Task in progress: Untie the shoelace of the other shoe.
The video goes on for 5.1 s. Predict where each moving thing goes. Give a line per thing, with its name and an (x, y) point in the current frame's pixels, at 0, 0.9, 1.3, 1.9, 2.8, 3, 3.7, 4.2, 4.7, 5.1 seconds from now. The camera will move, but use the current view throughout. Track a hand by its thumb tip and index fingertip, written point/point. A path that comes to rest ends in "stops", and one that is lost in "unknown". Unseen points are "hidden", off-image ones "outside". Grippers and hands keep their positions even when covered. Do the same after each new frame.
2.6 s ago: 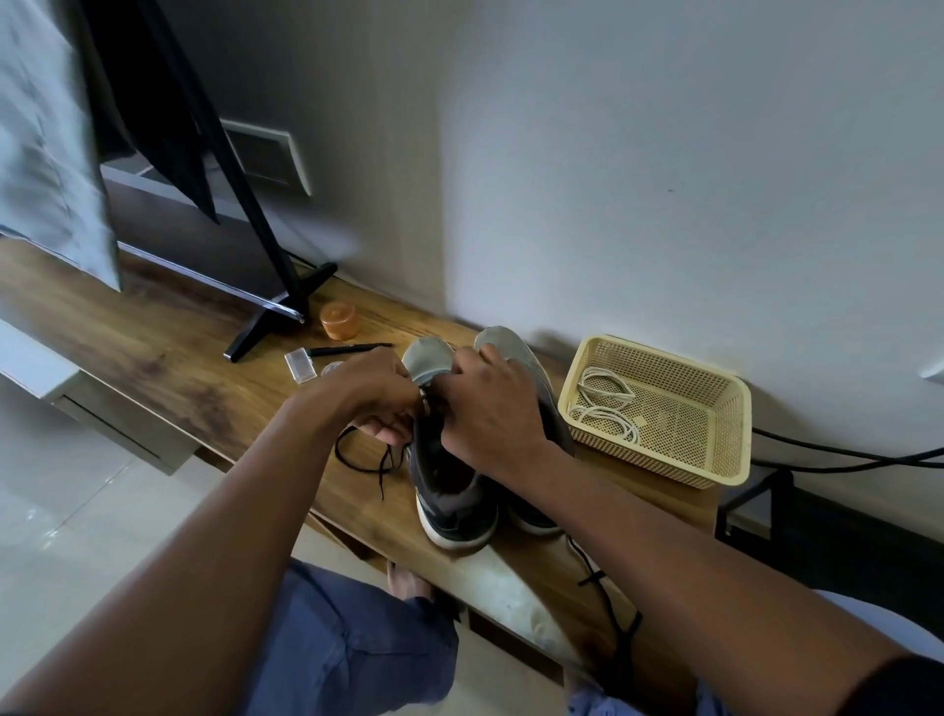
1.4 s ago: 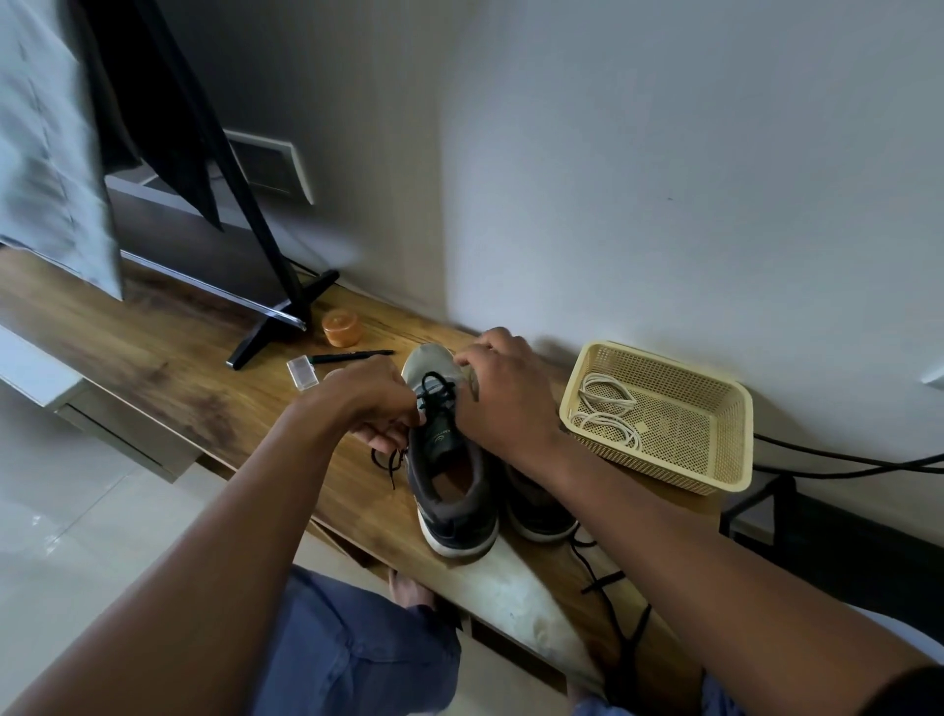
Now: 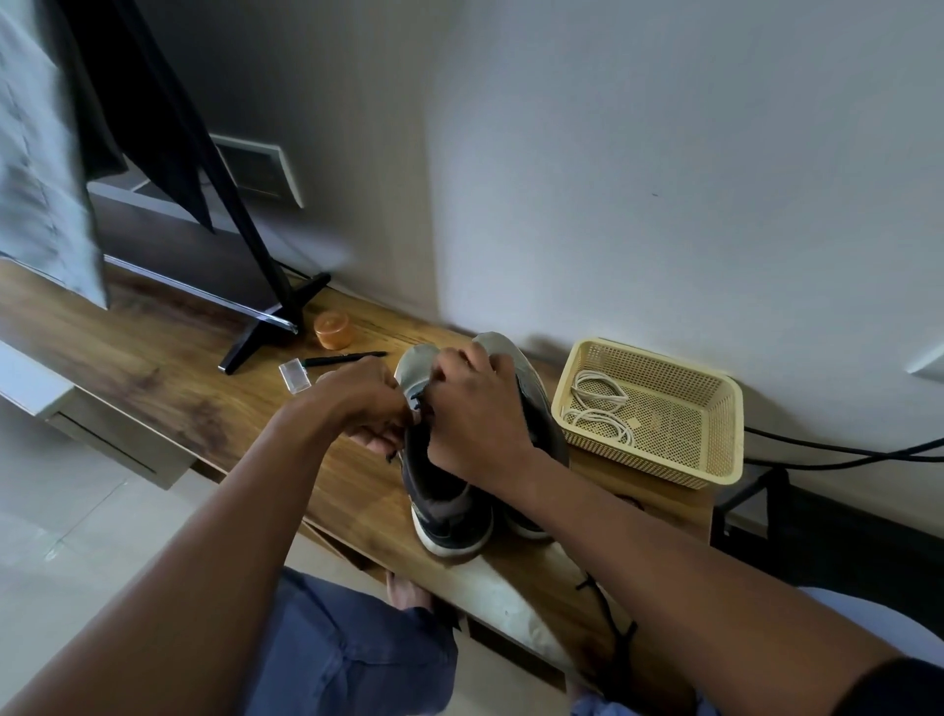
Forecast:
black shoelace: (419, 407) (440, 396) (439, 393) (436, 395) (436, 398) (434, 403) (425, 399) (438, 396) (437, 393) (420, 406)
left hand: (409, 421)/(405, 422) (412, 418)/(408, 420) (407, 420)/(401, 422) (404, 423)/(398, 421) (405, 392)/(410, 390) (398, 390)/(401, 387) (390, 380)/(402, 376) (424, 396)/(416, 395) (429, 408)/(424, 394) (372, 371)/(357, 373)
right hand: (436, 418)/(440, 419) (479, 375)/(478, 382) (472, 375)/(465, 355) (483, 360)/(482, 366) (457, 413)/(489, 412) (454, 413)/(485, 416) (455, 413)/(479, 416) (465, 412)/(482, 417) (459, 410)/(485, 420) (464, 418)/(487, 423)

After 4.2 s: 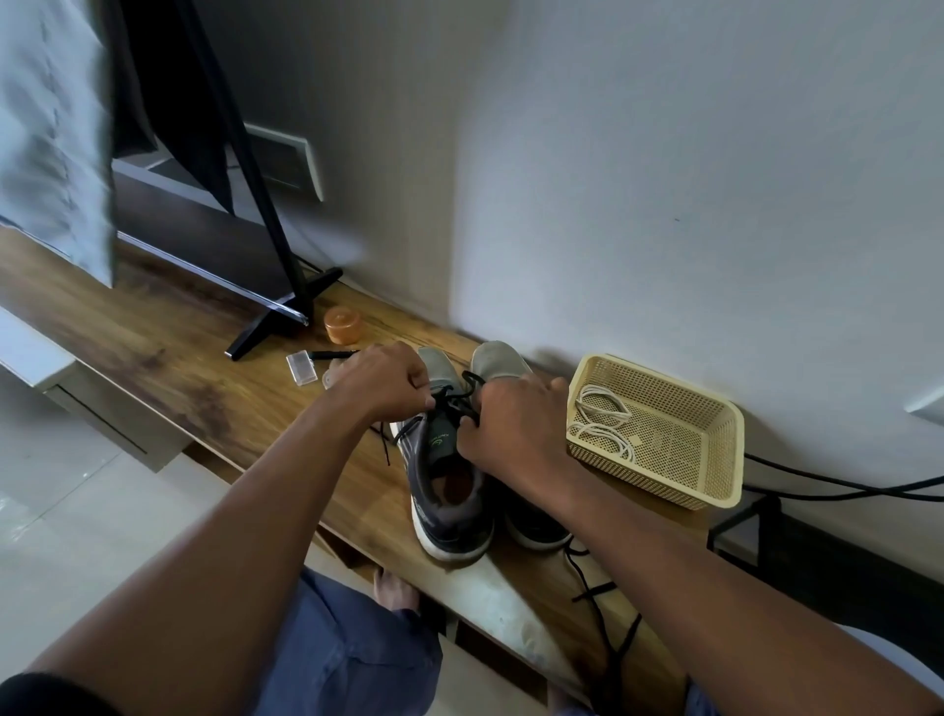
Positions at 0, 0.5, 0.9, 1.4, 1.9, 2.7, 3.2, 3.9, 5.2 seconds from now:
black shoelace: (444, 400) (443, 397) (425, 408) (444, 404) (435, 403) (433, 404) (425, 410) (447, 408) (433, 409)
left hand: (429, 399)/(422, 397) (434, 411)/(431, 397) (380, 371)/(365, 371) (433, 411)/(428, 405) (426, 398)/(417, 391) (420, 403)/(406, 398) (390, 397)/(387, 400) (447, 416)/(437, 409) (425, 423)/(417, 429)
right hand: (471, 417)/(488, 424) (465, 415)/(491, 426) (469, 424)/(493, 430) (467, 419)/(492, 426) (463, 419)/(491, 429) (459, 420)/(492, 428) (460, 417)/(494, 424) (455, 413)/(498, 419) (448, 420)/(444, 424)

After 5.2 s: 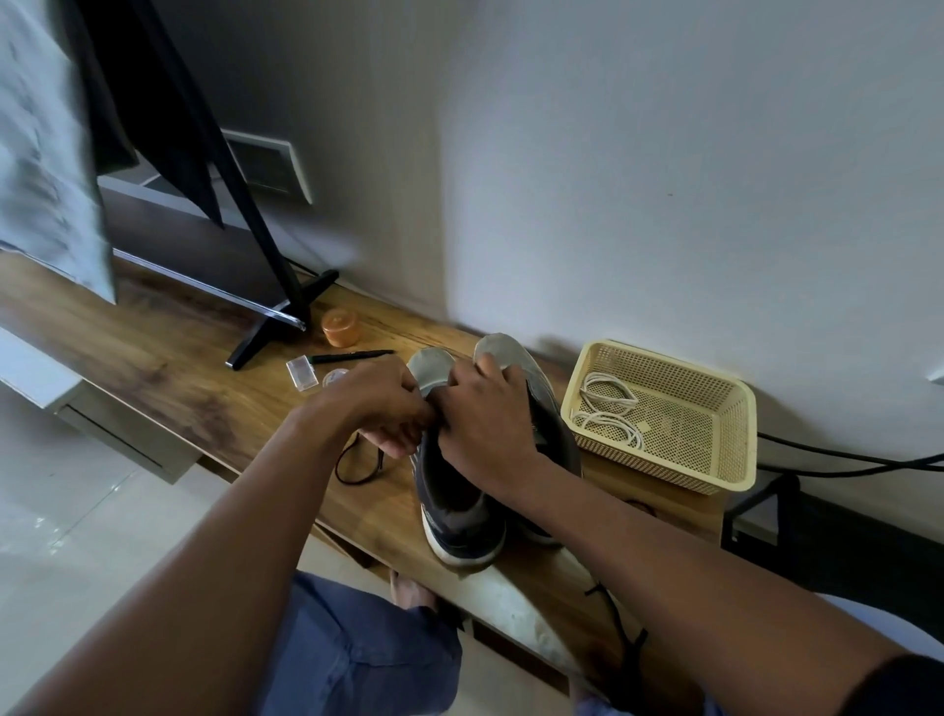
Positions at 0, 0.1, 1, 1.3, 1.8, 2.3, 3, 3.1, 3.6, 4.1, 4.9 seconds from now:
black shoelace: (434, 406) (433, 404) (446, 398) (427, 406) (442, 403) (447, 396) (445, 391) (443, 395) (451, 394) (461, 389) (464, 394)
left hand: (427, 420)/(420, 428) (420, 421)/(414, 427) (416, 423)/(412, 427) (419, 418)/(413, 426) (420, 419)/(414, 425) (420, 418)/(416, 426) (415, 419)/(417, 428) (416, 420)/(418, 428) (418, 421)/(416, 426) (424, 420)/(418, 425) (424, 410)/(411, 411)
right hand: (449, 416)/(446, 420) (451, 406)/(453, 412) (485, 367)/(484, 361) (443, 423)/(441, 420) (471, 387)/(466, 382) (472, 375)/(468, 372) (454, 440)/(447, 426) (454, 430)/(449, 427) (453, 399)/(455, 389) (494, 366)/(490, 367) (501, 373)/(495, 350)

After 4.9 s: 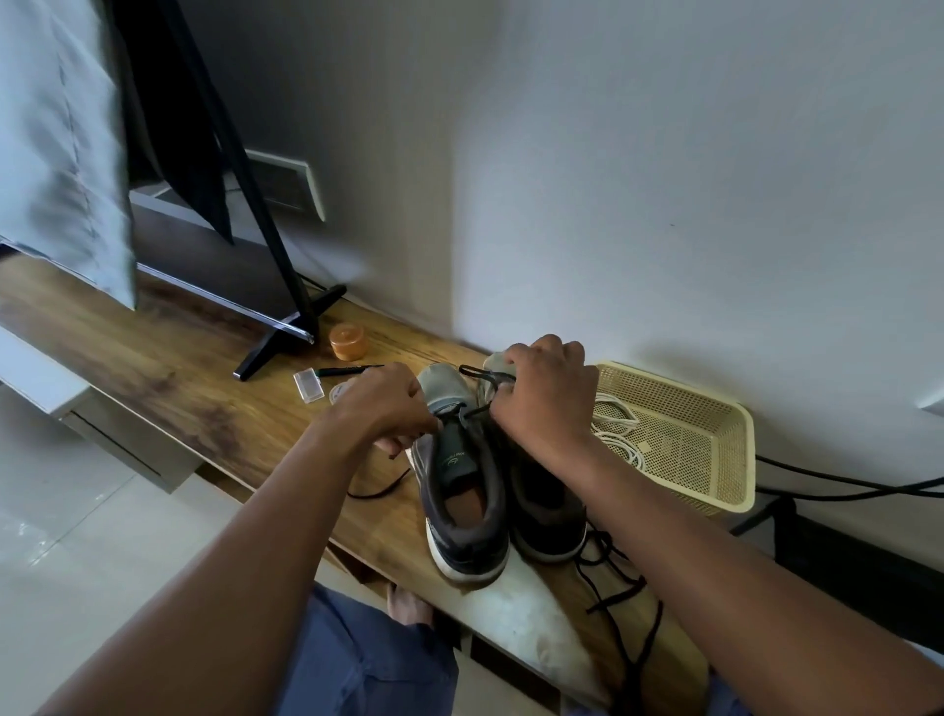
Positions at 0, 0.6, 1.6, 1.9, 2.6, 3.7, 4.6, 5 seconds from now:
black shoelace: (472, 409) (461, 409) (458, 415) (446, 411) (454, 415) (435, 416) (450, 410) (445, 411)
left hand: (433, 424)/(420, 424) (445, 407)/(442, 403) (452, 421)/(454, 391) (422, 394)/(416, 392) (441, 421)/(442, 411) (398, 385)/(391, 387) (442, 406)/(433, 396) (415, 397)/(409, 398)
right hand: (509, 389)/(504, 367) (472, 429)/(491, 429) (479, 432)/(496, 432) (478, 428)/(495, 430) (478, 426)/(491, 425) (477, 429)/(494, 427) (462, 411)/(488, 416) (466, 415)/(490, 421)

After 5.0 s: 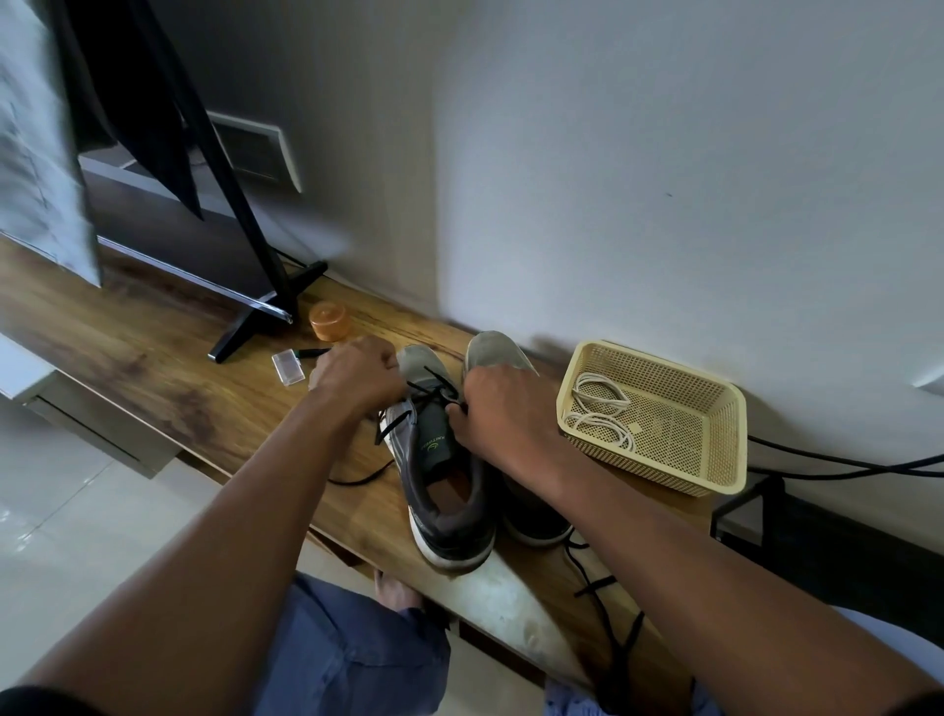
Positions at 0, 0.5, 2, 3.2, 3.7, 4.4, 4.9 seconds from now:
grey and black sneaker: (438, 461) (438, 463) (443, 480) (438, 476) stops
black shoelace: (426, 394) (406, 404) (426, 412) (433, 399) (430, 404) (432, 401) (412, 404)
left hand: (395, 380)/(388, 380) (360, 387)/(346, 388) (415, 425)/(409, 422) (398, 422)/(403, 407) (395, 414)/(403, 401) (398, 412)/(405, 402) (389, 417)/(401, 405)
right hand: (448, 398)/(473, 404) (460, 406)/(481, 410) (446, 417)/(446, 419) (473, 382)/(469, 381) (448, 403)/(451, 402) (461, 398)/(461, 394) (423, 426)/(429, 419)

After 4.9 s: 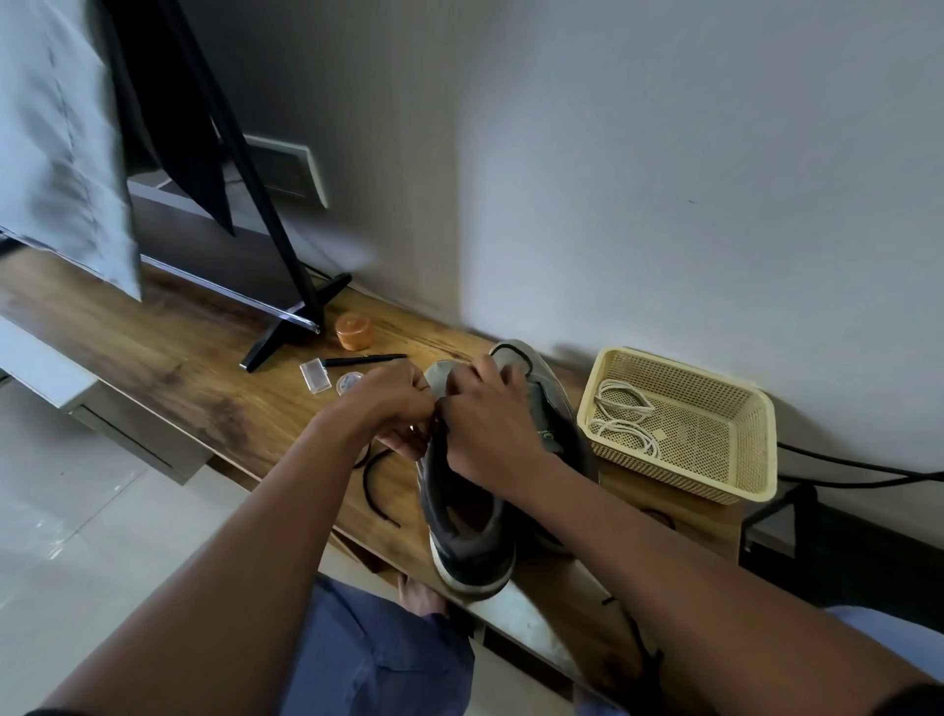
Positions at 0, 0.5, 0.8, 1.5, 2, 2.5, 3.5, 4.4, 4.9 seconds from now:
grey and black sneaker: (462, 484) (463, 481) (463, 484) (463, 479) (467, 478) (464, 476) (463, 469) (448, 467) (450, 470)
black shoelace: (440, 412) (479, 394) (447, 406) (455, 408) (469, 397) (476, 396) (465, 397) (466, 405) (450, 391)
left hand: (416, 425)/(428, 414) (425, 430)/(429, 412) (423, 421)/(430, 408) (421, 420)/(430, 408) (425, 419)/(434, 407) (438, 412)/(441, 405) (433, 388)/(438, 389) (455, 399)/(457, 394) (404, 364)/(412, 357)
right hand: (450, 434)/(456, 427) (512, 363)/(506, 367) (452, 431)/(453, 423) (464, 418)/(457, 398) (498, 379)/(494, 381) (508, 392)/(509, 380) (486, 414)/(503, 416) (488, 425)/(498, 429) (482, 420)/(492, 430)

